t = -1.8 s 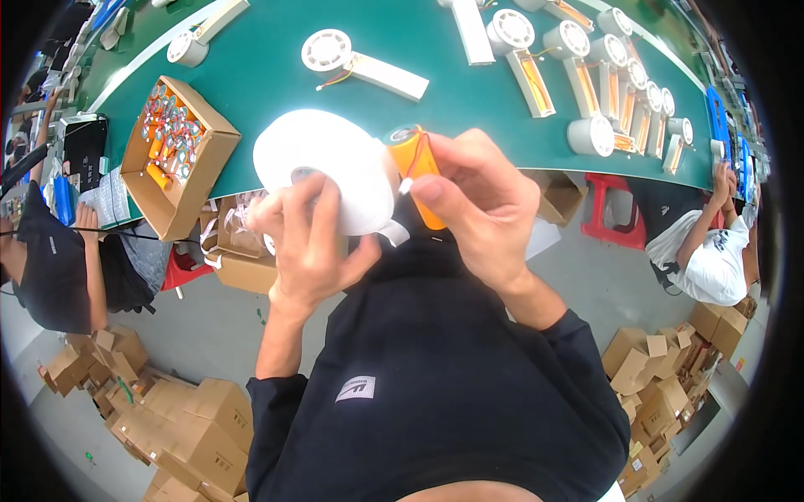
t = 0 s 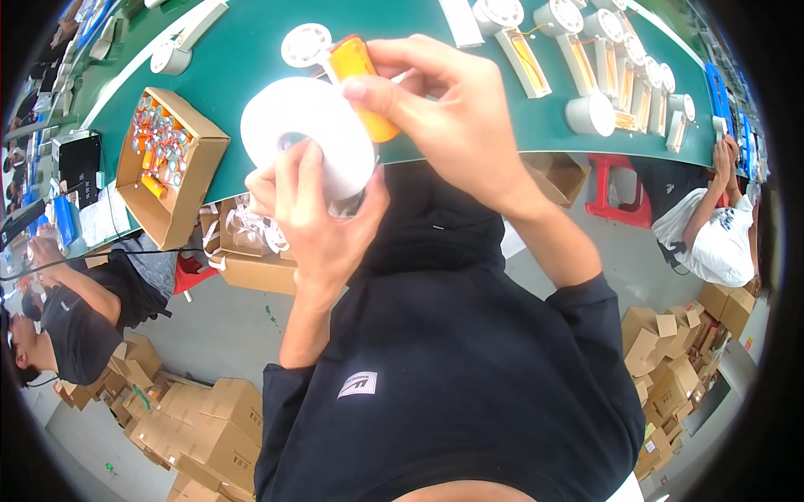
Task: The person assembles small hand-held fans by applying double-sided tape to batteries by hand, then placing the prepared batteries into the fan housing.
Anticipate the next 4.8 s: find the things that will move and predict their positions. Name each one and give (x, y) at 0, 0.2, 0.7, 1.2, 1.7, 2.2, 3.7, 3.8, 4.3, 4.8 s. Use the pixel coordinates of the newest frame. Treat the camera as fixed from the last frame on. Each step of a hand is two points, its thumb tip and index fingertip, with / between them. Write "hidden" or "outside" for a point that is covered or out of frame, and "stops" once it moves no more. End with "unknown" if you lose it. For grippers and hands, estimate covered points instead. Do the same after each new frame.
white double-sided tape roll: (308, 139) (306, 130) (280, 129) (304, 135) (313, 139) (309, 182) (263, 123) stops
orange battery with wire lead: (366, 88) (394, 67) (389, 119) (409, 151) (433, 193) (564, 220) (427, 148) (442, 115) (404, 48) (393, 62)
white hand-held fan housing: (333, 59) (333, 59) (333, 59) (333, 59) (333, 59) (333, 59) (333, 59) (333, 59) (353, 61) (364, 64)
left hand: (370, 175)/(324, 143) (382, 165)/(323, 130) (353, 152)/(291, 128) (352, 191)/(311, 133) (376, 183)/(337, 145) (367, 230)/(325, 208) (425, 179)/(400, 151) (400, 150)/(376, 109) (349, 60)/(334, 19) (355, 58)/(349, 20)
right hand: (348, 98)/(349, 67) (357, 89)/(386, 40) (413, 204)/(418, 76) (416, 173)/(402, 141) (395, 187)/(412, 183) (560, 228)/(511, 177) (447, 150)/(431, 114) (455, 122)/(446, 89) (412, 52)/(398, 18) (405, 65)/(378, 41)

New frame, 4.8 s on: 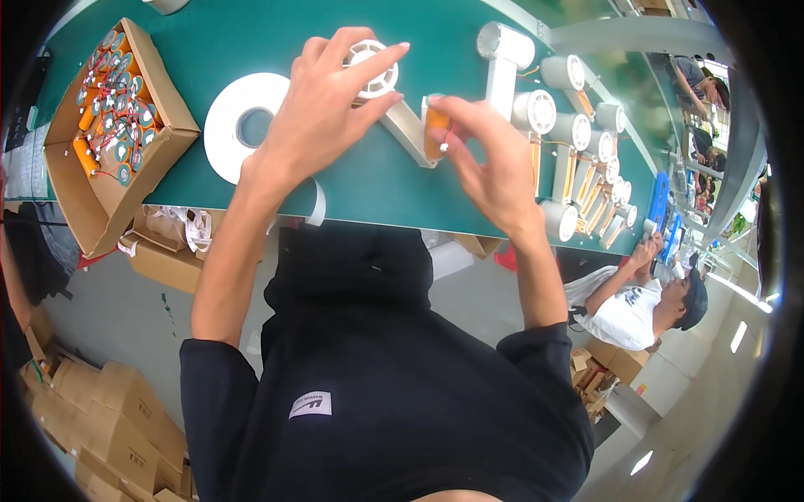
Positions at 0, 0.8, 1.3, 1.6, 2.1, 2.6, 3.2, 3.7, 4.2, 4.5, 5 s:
orange battery with wire lead: (436, 129) (413, 127) (419, 137) (408, 129) (411, 135) (407, 135) (416, 138) (408, 130) (412, 137) (403, 131) (389, 133)
white hand-held fan housing: (394, 108) (388, 106) (389, 105) (388, 107) (386, 109) (382, 107) (384, 106) (387, 107) (388, 110) (380, 106) (376, 112)
left hand: (386, 95)/(406, 52) (384, 81)/(402, 52) (381, 81)/(401, 53) (382, 83)/(402, 55) (384, 81)/(405, 54) (375, 84)/(396, 58) (381, 83)/(403, 60) (380, 83)/(405, 57) (378, 86)/(403, 61) (373, 83)/(399, 60) (367, 90)/(395, 59)
right hand: (442, 135)/(436, 102) (415, 137)/(405, 110) (416, 141)/(410, 119) (408, 133)/(402, 113) (416, 130)/(394, 111) (414, 143)/(392, 113) (427, 150)/(414, 120) (418, 131)/(405, 108) (414, 126)/(390, 113) (407, 153)/(381, 115) (387, 148)/(371, 102)

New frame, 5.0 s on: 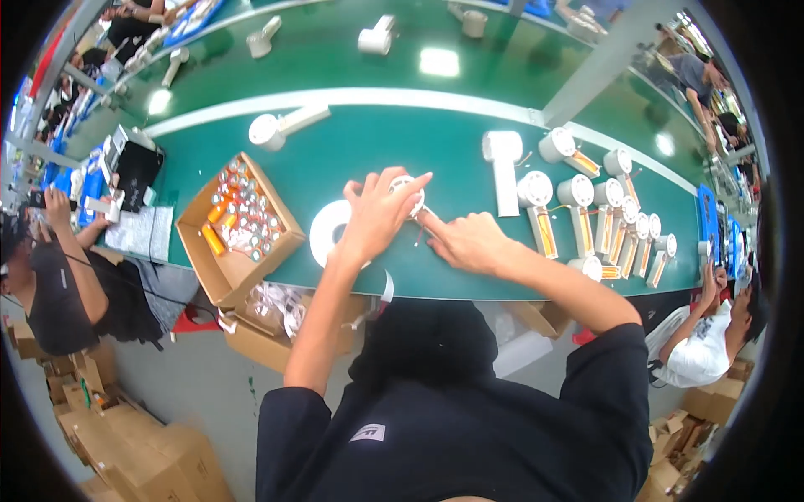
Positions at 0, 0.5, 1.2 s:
orange battery with wire lead: (433, 230) (652, 262) (653, 272)
white hand-held fan housing: (422, 216) (652, 245) (659, 259)
left hand: (412, 202)/(425, 176) (296, 279)/(280, 253) (404, 66)/(374, 36)
right hand: (434, 242)/(417, 209) (619, 273)/(651, 261) (666, 268)/(669, 266)

